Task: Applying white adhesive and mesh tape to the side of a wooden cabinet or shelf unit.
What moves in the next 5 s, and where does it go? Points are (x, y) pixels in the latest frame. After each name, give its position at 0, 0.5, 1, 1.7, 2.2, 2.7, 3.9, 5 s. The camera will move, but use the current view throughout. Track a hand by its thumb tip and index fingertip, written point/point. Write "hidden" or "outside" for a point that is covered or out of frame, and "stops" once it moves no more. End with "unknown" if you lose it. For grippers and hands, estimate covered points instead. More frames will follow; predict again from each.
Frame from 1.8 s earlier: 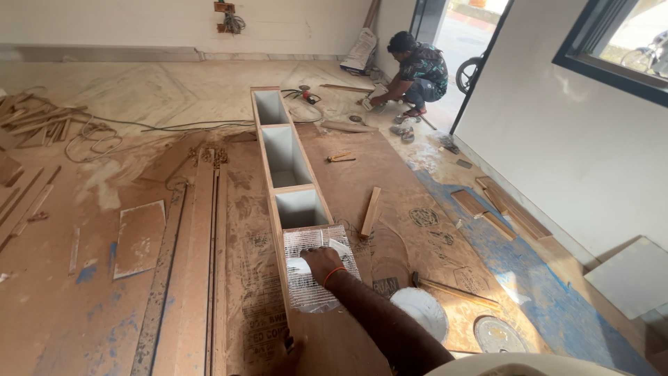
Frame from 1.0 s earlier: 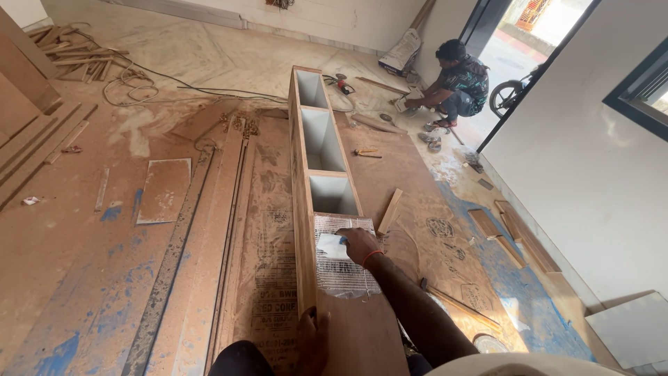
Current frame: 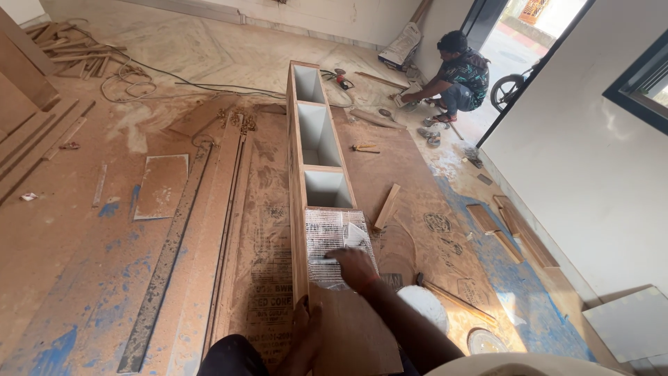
blue plastic glue spreader: (327, 260) (316, 215) (323, 269) (320, 233) (325, 212) (334, 253) (311, 221) (309, 246)
left hand: (317, 302)/(305, 298) (314, 305)/(302, 298) (320, 306)/(300, 301) (323, 315)/(299, 305) (322, 313)/(299, 306) (318, 313)/(296, 305) (313, 328)/(287, 316) (315, 328)/(290, 318)
right hand: (343, 258)/(326, 255) (328, 220)/(316, 212) (334, 266)/(321, 263) (326, 237)/(318, 234) (335, 214)/(327, 213) (345, 252)/(332, 250) (318, 226)/(312, 222) (323, 250)/(309, 247)

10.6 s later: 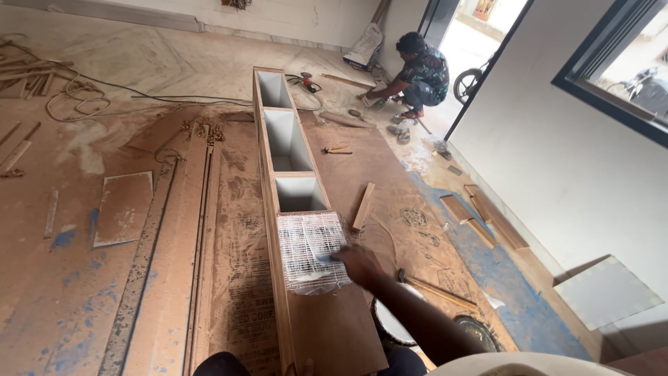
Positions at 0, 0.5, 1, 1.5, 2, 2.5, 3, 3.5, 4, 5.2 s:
blue plastic glue spreader: (328, 258) (316, 199) (300, 246) (293, 214) (291, 247) (275, 220) (271, 208) (267, 226) (263, 226) (278, 261)
right hand: (337, 258)/(330, 259) (326, 203)/(317, 197) (317, 248)/(305, 244) (305, 217)/(293, 212) (305, 248)/(292, 246) (288, 220)/(274, 218) (282, 209)/(275, 204) (279, 222)/(266, 218) (274, 227)/(263, 224) (290, 257)/(277, 256)

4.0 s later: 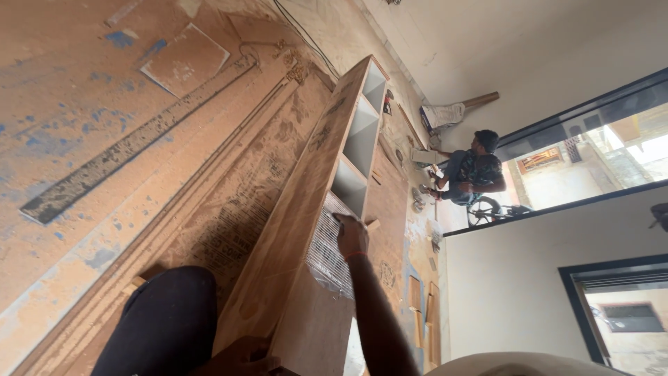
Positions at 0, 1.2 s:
blue plastic glue spreader: (334, 215) (329, 255)
right hand: (343, 224)/(335, 213) (342, 261)/(331, 250)

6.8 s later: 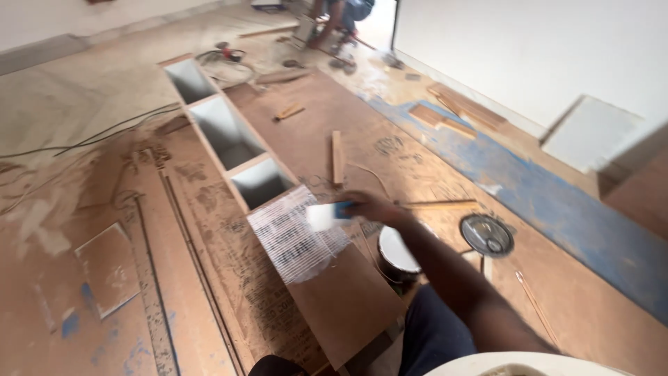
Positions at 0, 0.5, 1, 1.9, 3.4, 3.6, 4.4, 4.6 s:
blue plastic glue spreader: (332, 213) (293, 231) (286, 229) (241, 255) (236, 293) (240, 257) (243, 311) (215, 252)
right hand: (345, 214)/(338, 204) (315, 250)/(313, 250) (292, 228)/(292, 218) (251, 253)/(242, 254) (241, 289)/(231, 290) (244, 258)/(239, 255) (249, 303)/(240, 302) (226, 251)/(217, 251)

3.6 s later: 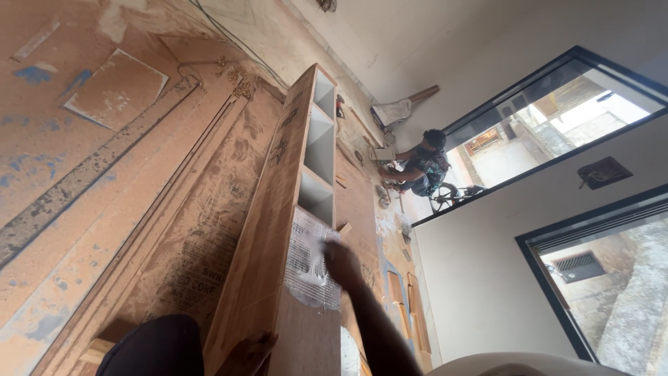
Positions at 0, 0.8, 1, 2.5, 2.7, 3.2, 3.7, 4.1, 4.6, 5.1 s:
blue plastic glue spreader: (322, 248) (302, 283) (312, 227) (289, 274) (298, 276) (307, 234) (329, 230) (325, 225) (338, 245) (332, 246)
left hand: (274, 363)/(275, 335) (259, 367)/(266, 334) (261, 367)/(266, 335) (257, 356)/(266, 333) (263, 361)/(267, 329) outside/(265, 324) (270, 372)/(265, 324) (260, 360)/(261, 327) (253, 349)/(260, 334) (247, 351)/(252, 333)
right hand: (325, 252)/(320, 245) (315, 284)/(306, 275) (320, 235)/(313, 227) (304, 275)/(291, 267) (310, 270)/(302, 262) (315, 240)/(305, 232) (334, 239)/(326, 232) (336, 233)/(326, 227) (346, 252)/(337, 247) (341, 253)/(331, 247)

